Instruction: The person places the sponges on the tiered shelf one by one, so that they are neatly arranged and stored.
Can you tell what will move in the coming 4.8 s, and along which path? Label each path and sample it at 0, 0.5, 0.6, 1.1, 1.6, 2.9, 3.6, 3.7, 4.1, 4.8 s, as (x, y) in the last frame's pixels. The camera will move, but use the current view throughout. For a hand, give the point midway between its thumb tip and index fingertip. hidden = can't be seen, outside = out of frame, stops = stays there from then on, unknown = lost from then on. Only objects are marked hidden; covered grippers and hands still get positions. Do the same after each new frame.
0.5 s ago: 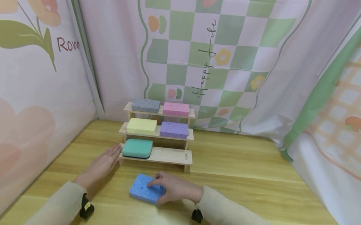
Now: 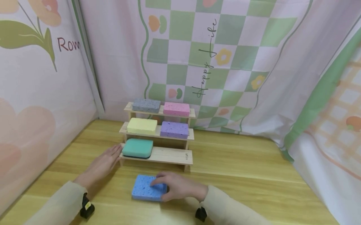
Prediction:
blue sponge: (150, 188) (155, 182) (157, 180) (165, 164) (171, 155) stops
right hand: (163, 192) (171, 186) (172, 184) (181, 168) (186, 160) (185, 156) (185, 156) (185, 156) (187, 156) (208, 149)

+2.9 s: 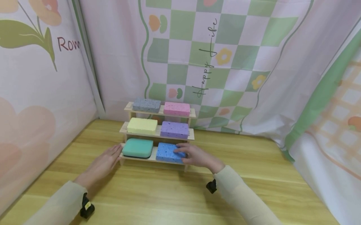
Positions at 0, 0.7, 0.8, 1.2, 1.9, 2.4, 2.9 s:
right hand: (185, 156) (186, 156) (186, 156) (187, 156) (208, 149) (213, 150) (213, 149)

